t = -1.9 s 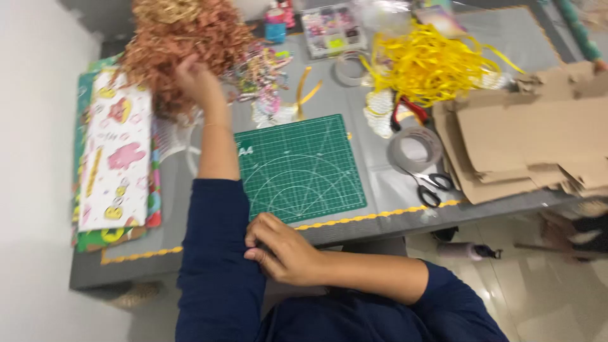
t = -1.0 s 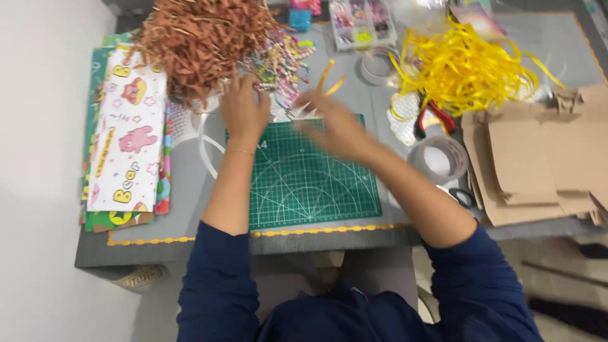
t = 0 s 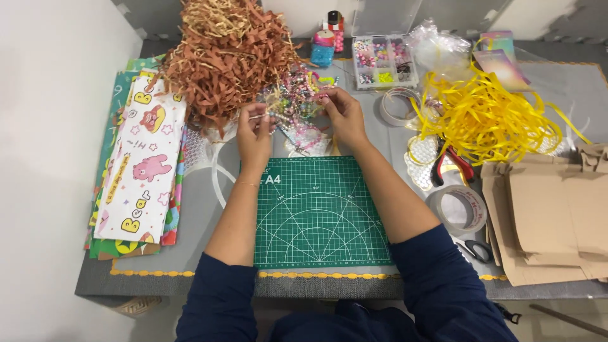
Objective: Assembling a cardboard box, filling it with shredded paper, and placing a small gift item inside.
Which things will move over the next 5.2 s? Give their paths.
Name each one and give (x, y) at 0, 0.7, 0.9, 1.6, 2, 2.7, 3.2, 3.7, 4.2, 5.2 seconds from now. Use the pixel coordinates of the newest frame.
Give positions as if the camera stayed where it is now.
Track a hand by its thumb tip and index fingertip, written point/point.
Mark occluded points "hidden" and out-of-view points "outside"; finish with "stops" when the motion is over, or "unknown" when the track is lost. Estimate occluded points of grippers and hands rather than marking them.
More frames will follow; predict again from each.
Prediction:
black-handled scissors: (467, 249) (467, 249) (467, 249) (467, 249) (467, 249) (416, 231) (417, 213) (417, 194) stops
pastel beaded strap with clasp: hidden hidden hidden hidden hidden hidden hidden hidden (294, 132) (296, 154)
bunch of colorful beaded straps: (296, 100) (299, 93) (302, 95) (310, 100) (304, 105) (301, 106) (306, 104) (301, 98) (304, 100) (300, 107)
left hand: (264, 117)/(264, 107) (298, 134)/(298, 108) (296, 137)/(293, 105) (292, 122)/(289, 103) (282, 124)/(286, 118) (291, 138)/(293, 120) (291, 137)/(293, 126) (296, 132)/(300, 127) (308, 121)/(307, 96) (307, 131)/(305, 130)
right hand: (323, 98)/(318, 92) (299, 118)/(299, 98) (298, 118)/(297, 109) (391, 86)/(391, 83) (488, 236)/(499, 241) (413, 255)/(425, 232) (349, 155)/(359, 151) (329, 115)/(326, 118) (327, 111)/(326, 114) (533, 81)/(528, 75)

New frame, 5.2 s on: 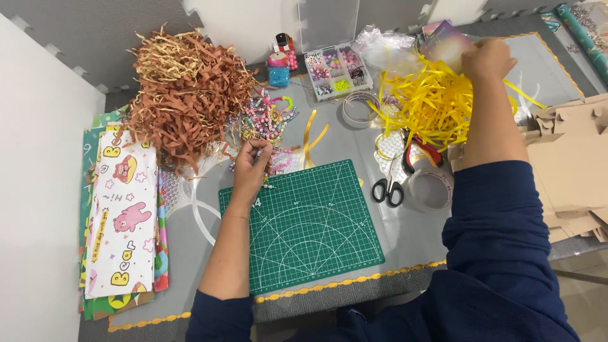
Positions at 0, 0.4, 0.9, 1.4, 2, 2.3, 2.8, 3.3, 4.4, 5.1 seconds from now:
pastel beaded strap with clasp: (264, 171) (263, 177) (301, 171) (307, 188) (314, 191) (319, 200) (318, 195) (317, 197) (315, 199) (314, 193)
pastel backing card: (447, 46) (382, 59) (300, 168) (300, 168) (300, 168) (300, 168) (304, 173) (301, 171) (312, 166) (318, 157)
left hand: (270, 147)/(268, 147) (264, 146)/(257, 153) (299, 167)/(295, 169) (304, 174)/(305, 162) (297, 172)/(298, 166) (297, 173)/(300, 167) (295, 169)/(293, 154) (288, 173)/(274, 163) (296, 172)/(298, 168) (300, 175)/(301, 170)
right hand: (473, 56)/(467, 52) (411, 75)/(408, 64) (302, 158)/(295, 161) (309, 167)/(298, 158) (308, 166)/(306, 182) (304, 170)/(308, 187) (310, 172)/(303, 177) (308, 169)/(304, 164) (308, 168)/(302, 162) (310, 164)/(305, 160)

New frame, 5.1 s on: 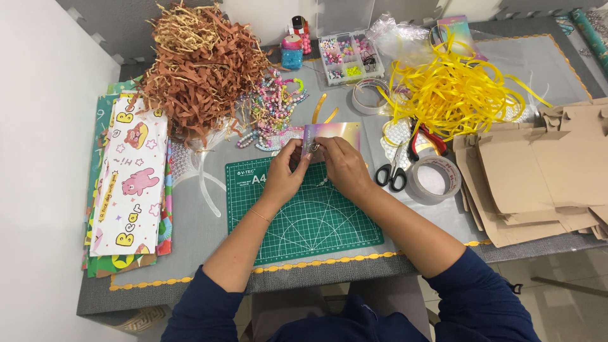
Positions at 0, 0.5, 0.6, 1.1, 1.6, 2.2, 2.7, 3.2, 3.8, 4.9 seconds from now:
pastel beaded strap with clasp: (322, 175) (321, 167) (321, 166) (300, 167) (307, 178) (309, 185) (308, 184) (309, 175) (309, 171) (307, 180)
pastel backing card: (331, 138) (326, 140) (326, 140) (284, 160) (305, 173) (305, 172) (306, 171) (308, 170) (311, 168) (314, 178)
left hand: (310, 156)/(311, 151) (310, 155)/(311, 151) (307, 155)/(310, 154) (265, 136)/(267, 137) (289, 155)/(289, 141) (301, 166)/(287, 139) (304, 175)/(286, 131) (309, 174)/(287, 127) (311, 166)/(301, 128) (300, 162)/(309, 160)
right hand: (321, 146)/(316, 141) (318, 145)/(316, 141) (316, 147)/(317, 139) (310, 176)/(304, 165) (316, 172)/(302, 155) (319, 173)/(316, 165) (311, 185)/(312, 161) (329, 143)/(330, 136) (407, 59)/(406, 58) (318, 150)/(327, 132)

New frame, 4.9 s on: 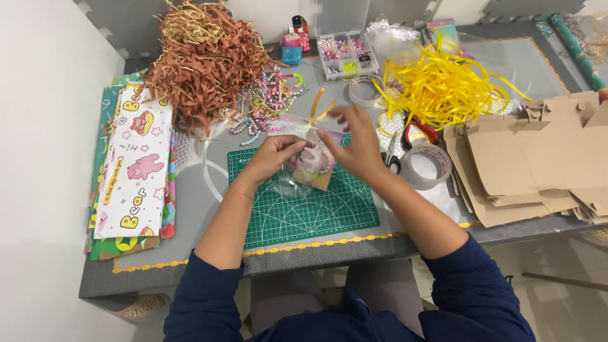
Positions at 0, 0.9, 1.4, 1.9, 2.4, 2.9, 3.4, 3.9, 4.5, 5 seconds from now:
pastel beaded strap with clasp: (311, 161) (314, 160) (322, 147) (320, 129) (318, 134) (317, 143) (325, 143) (327, 142) (320, 153) (315, 180)
pastel backing card: (316, 160) (316, 156) (326, 143) (325, 127) (323, 132) (321, 140) (329, 137) (330, 135) (322, 147) (316, 172)
clear plastic sleeve: (296, 161) (276, 181) (274, 180) (277, 180) (274, 182) (279, 185) (299, 192) (311, 188) (316, 186) (316, 174)
left hand: (304, 144)/(312, 143) (299, 166)/(295, 169) (293, 165)/(289, 167) (294, 167)/(290, 171) (294, 164)/(290, 167) (301, 166)/(302, 169) (308, 151)/(318, 159) (309, 150)/(319, 148) (309, 151)/(315, 141) (305, 148)/(310, 140)
right hand: (321, 131)/(329, 115) (327, 132)/(324, 121) (349, 126)/(346, 122) (354, 116)/(352, 112) (351, 119)/(348, 114) (345, 120)/(342, 116) (349, 114)/(347, 110) (351, 112)/(341, 101) (338, 120)/(333, 113) (321, 146)/(319, 137)

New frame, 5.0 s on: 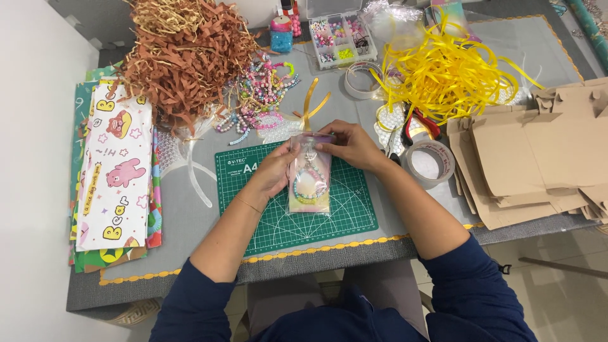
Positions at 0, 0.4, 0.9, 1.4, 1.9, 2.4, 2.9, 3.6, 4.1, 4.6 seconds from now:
pastel beaded strap with clasp: (309, 182) (309, 181) (306, 186) (307, 184) (312, 182) (307, 131) (310, 104) stops
pastel backing card: (310, 175) (309, 173) (308, 178) (309, 175) (312, 175) (312, 127) (316, 102) (319, 105) stops
clear plastic sleeve: (310, 177) (309, 173) (308, 178) (309, 175) (312, 175) (312, 127) (316, 102) (319, 105) stops
flat cardboard box blank: (540, 152) (540, 152) (540, 152) (540, 152) (540, 152) (540, 152) (540, 152) outside (347, 169) (299, 178)
left hand: (298, 146)/(304, 137) (297, 134)/(300, 130) (289, 135)/(287, 128) (293, 144)/(282, 117) (296, 143)/(297, 141) (280, 128)/(269, 111) (312, 161)/(304, 134) (301, 150)/(302, 134) (275, 257)/(243, 242) (278, 270)/(279, 267)
right hand: (314, 147)/(313, 136) (318, 144)/(321, 132) (324, 132)/(323, 119) (318, 141)/(317, 129) (322, 138)/(319, 138) (343, 117)/(344, 109) (341, 117)/(348, 101) (542, 166)/(542, 169) (354, 264)/(351, 253) (340, 263)/(336, 264)

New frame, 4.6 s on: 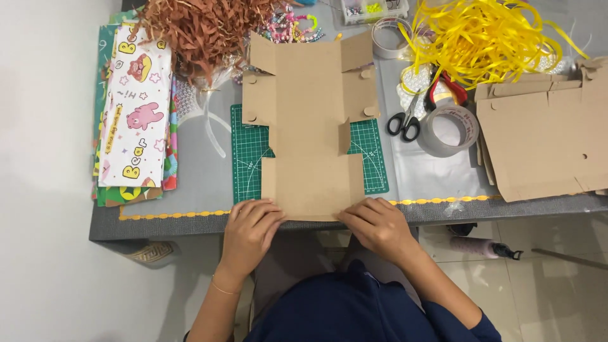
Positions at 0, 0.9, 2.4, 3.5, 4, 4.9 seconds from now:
flat cardboard box blank: (311, 128) (314, 127) (309, 182) (314, 176) (318, 184) (318, 184)
wide tape roll: (448, 130) (448, 130) (448, 130) (447, 122) (342, 104) (323, 99)
left hand: (283, 219)/(284, 217) (266, 217)/(253, 228) (303, 125)/(308, 129) (330, 126)/(338, 116) (310, 101)/(320, 109) (307, 101)/(326, 74)
right hand: (344, 217)/(340, 217) (417, 99)/(406, 95) (422, 144)/(422, 141) (443, 138)/(447, 129) (368, 89)/(360, 97) (333, 125)/(335, 99)

